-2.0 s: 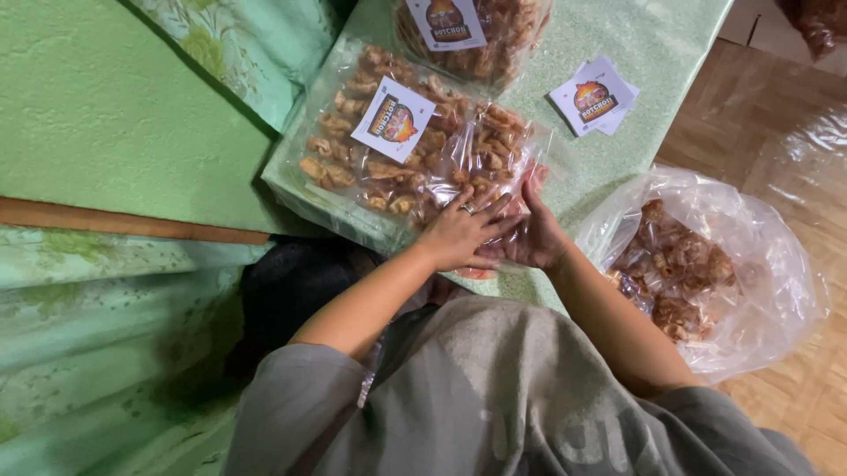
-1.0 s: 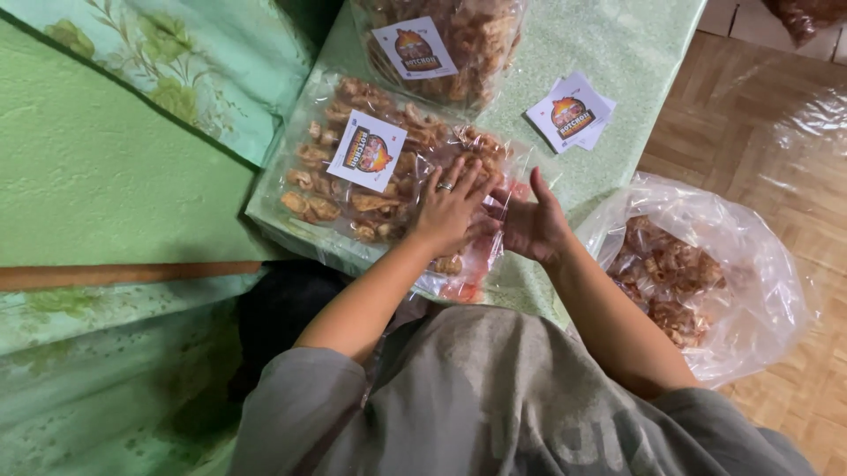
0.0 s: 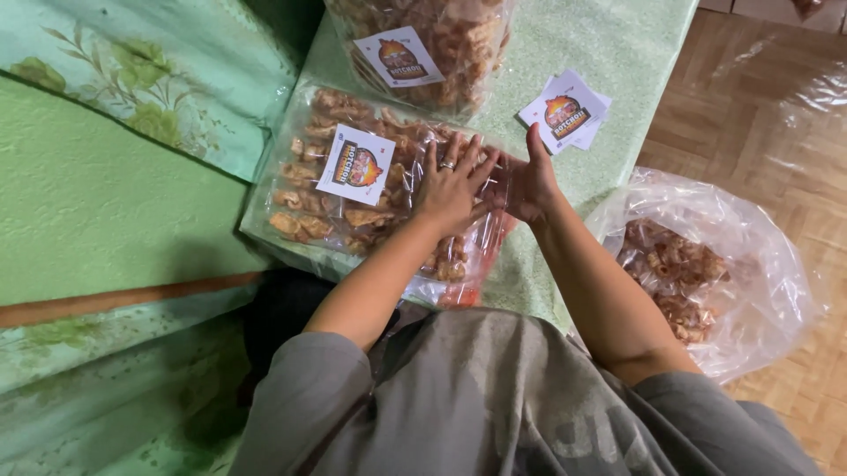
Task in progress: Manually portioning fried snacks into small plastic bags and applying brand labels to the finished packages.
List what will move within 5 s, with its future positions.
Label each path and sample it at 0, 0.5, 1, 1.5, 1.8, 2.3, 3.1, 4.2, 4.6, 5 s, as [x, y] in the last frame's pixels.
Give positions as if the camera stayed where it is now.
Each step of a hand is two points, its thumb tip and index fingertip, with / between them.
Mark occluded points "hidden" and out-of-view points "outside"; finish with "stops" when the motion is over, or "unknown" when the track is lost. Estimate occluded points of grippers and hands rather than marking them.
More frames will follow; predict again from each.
large labeled bag of snack packets: [381, 188] [387, 188] [386, 192] [383, 194] [381, 193] [382, 193] [386, 187] [439, 211] [480, 245] [497, 225]
left hand: [505, 204]/[498, 153] [496, 211]/[492, 157] [495, 262]/[491, 212] [496, 262]/[495, 208] [497, 261]/[494, 209] [500, 261]/[495, 207] [545, 156]/[537, 163] [139, 102]/[232, 32] [261, 183]/[328, 118] [311, 164]/[345, 82]
right hand: [540, 124]/[480, 150] [576, 189]/[505, 208] [522, 202]/[463, 220] [521, 202]/[466, 226] [522, 201]/[468, 229] [535, 206]/[474, 224] [504, 245]/[481, 228] [704, 72]/[751, 54] [743, 182]/[764, 153] unknown

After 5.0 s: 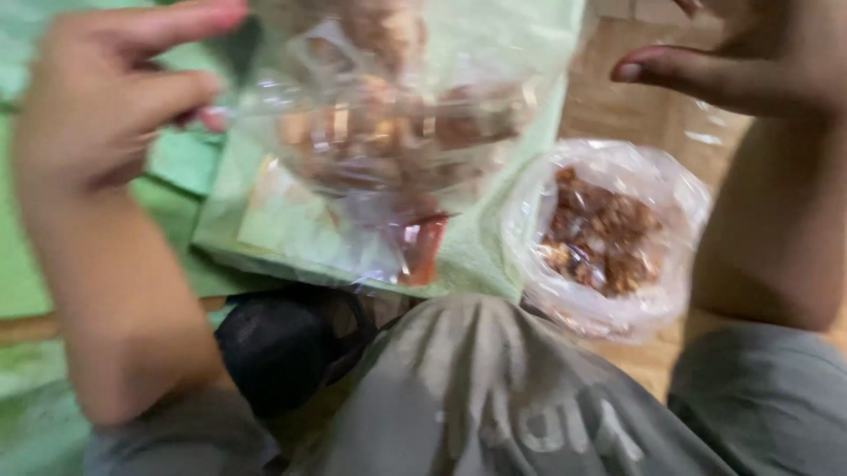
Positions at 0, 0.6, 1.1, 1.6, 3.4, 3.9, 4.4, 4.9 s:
large labeled bag of snack packets: [397, 139] [411, 116] [427, 90] [397, 144] hidden [413, 101] [350, 172] [365, 168]
small packet of fried snack strips: hidden hidden [571, 190] [690, 37] hidden [361, 90] [319, 151] [318, 150]
small packet of fried snacks: hidden hidden hidden hidden [569, 202] [772, 12] [306, 98] [426, 119]

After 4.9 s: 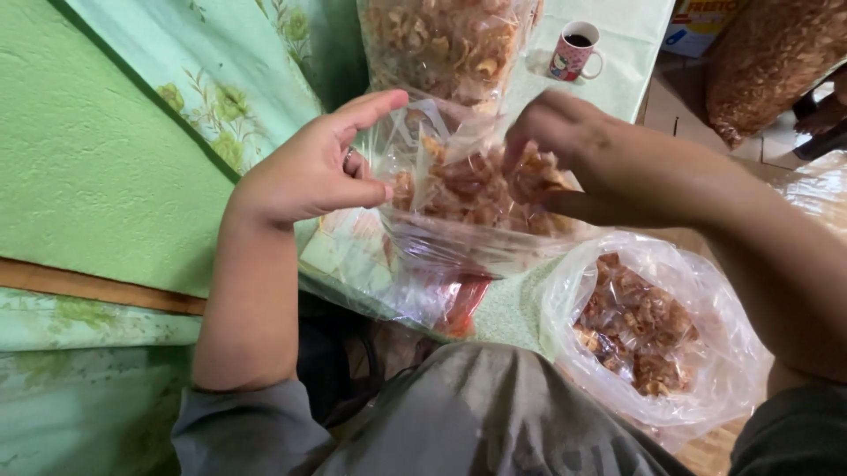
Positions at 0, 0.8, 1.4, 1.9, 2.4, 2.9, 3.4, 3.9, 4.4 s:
large labeled bag of snack packets: [479, 205] [483, 210] [516, 200] [499, 205] [495, 202] [502, 196] [496, 194] [500, 202] [481, 227]
small packet of fried snack strips: [447, 185] [442, 185] hidden hidden hidden [465, 173] [451, 173] [455, 181] [429, 215]
small packet of fried snacks: [536, 178] [541, 197] [543, 191] [537, 180] [538, 185] [547, 194] [555, 187] [555, 189] [544, 221]
left hand: [387, 189]/[408, 94] [416, 225]/[399, 190] [553, 256]/[517, 169] [467, 188]/[484, 177] [465, 177]/[483, 172] [481, 210]/[469, 192] [430, 210]/[412, 197] [419, 220]/[406, 197] [392, 235]/[388, 218]
right hand: [528, 197]/[511, 168] [542, 219]/[536, 196] [547, 208]/[542, 164] [549, 188]/[542, 185] [556, 179]/[579, 176] [565, 172]/[581, 168] [577, 174]/[596, 160] [577, 180]/[598, 162] [558, 254]/[578, 223]

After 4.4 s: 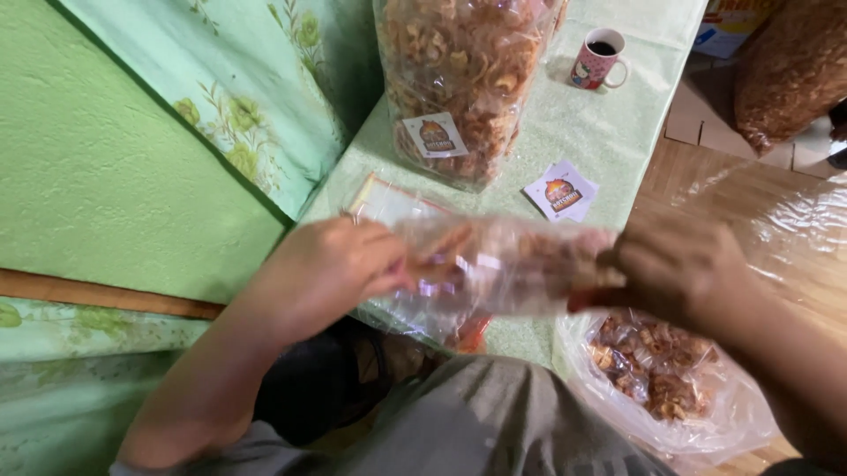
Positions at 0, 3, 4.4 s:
large labeled bag of snack packets: [496, 264] [439, 143] [439, 143]
empty clear plastic bag: hidden [427, 262] [523, 350]
left hand: [405, 274]/[402, 256] [415, 231]/[406, 201] [531, 271]/[513, 262]
right hand: [576, 299]/[598, 264] [468, 107]/[489, 86] [561, 290]/[562, 287]

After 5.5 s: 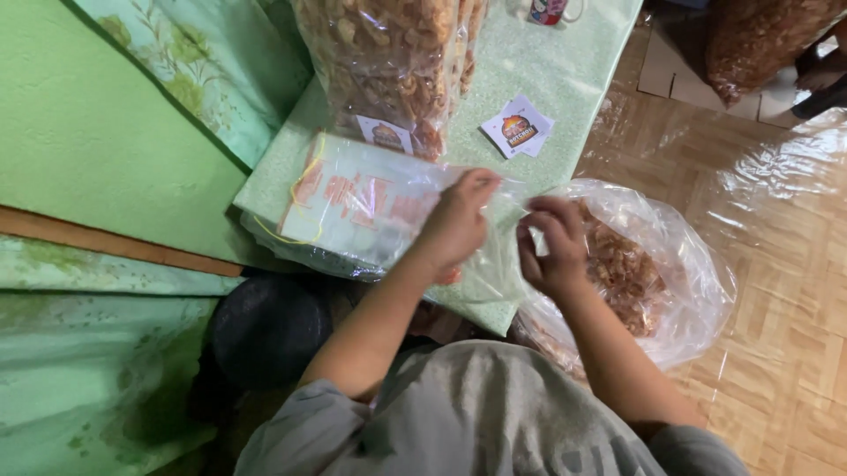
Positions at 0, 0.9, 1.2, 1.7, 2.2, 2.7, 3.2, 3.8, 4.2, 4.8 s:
empty clear plastic bag: [496, 251] [529, 240] [527, 240] [561, 243] [535, 254] [479, 238] [429, 225] [399, 202] [400, 200] [388, 205]
left hand: [477, 223]/[501, 185] [541, 258]/[548, 245] [435, 195]/[381, 180] [400, 221]/[372, 194] [532, 239]/[544, 228] [436, 175]/[415, 148] [325, 164]/[324, 159] [479, 224]/[480, 179] [417, 155]/[426, 161] [430, 155]/[456, 138]
right hand: [518, 221]/[528, 211] [435, 239]/[460, 173] [456, 233]/[480, 171] [499, 190]/[504, 169] [476, 196]/[457, 172] [467, 173]/[458, 172] [542, 194]/[511, 187] [538, 180]/[498, 165] [541, 186]/[527, 179] [466, 189]/[456, 180]

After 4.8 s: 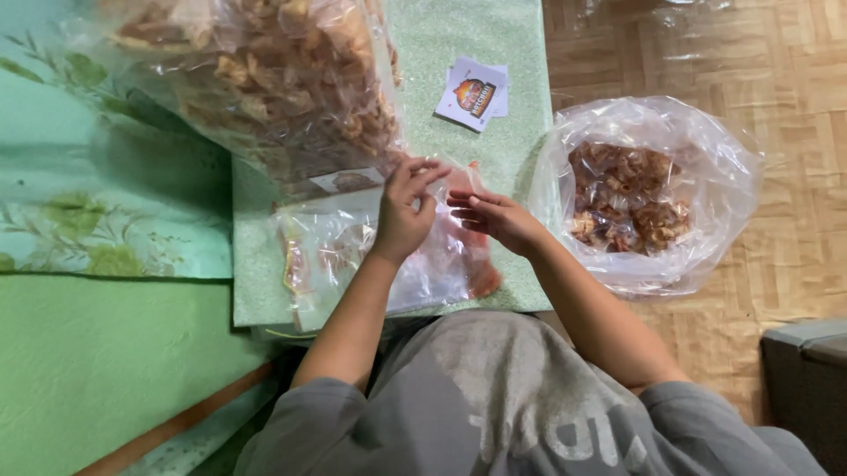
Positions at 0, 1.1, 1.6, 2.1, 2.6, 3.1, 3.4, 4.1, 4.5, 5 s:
small packet of curly fried snacks: hidden hidden [598, 259] [580, 228] [622, 162] [597, 164] [617, 172] [624, 165] [613, 167] [608, 179]
small packet of curly fried snacks: hidden hidden hidden hidden hidden [587, 225] [615, 187] [647, 152] [629, 153] [623, 162]
small packet of curly fried snacks: hidden hidden hidden hidden hidden hidden hidden [617, 234] [643, 205] [643, 205]
left hand: [426, 194]/[448, 166] [553, 173]/[534, 135] [646, 274]/[596, 283] [611, 266]/[585, 268] [650, 160]/[589, 160] [598, 168]/[586, 161] [624, 176]/[606, 158] [629, 166]/[623, 165] [609, 164]/[606, 166] [599, 173]/[602, 173]
right hand: [473, 201]/[455, 193] [629, 189]/[617, 187] [616, 288]/[608, 289] [557, 249]/[550, 219] [645, 173]/[646, 164] [577, 260]/[564, 236] [626, 208]/[618, 192] [615, 227]/[607, 220] [653, 196]/[662, 179] [670, 201]/[674, 196]

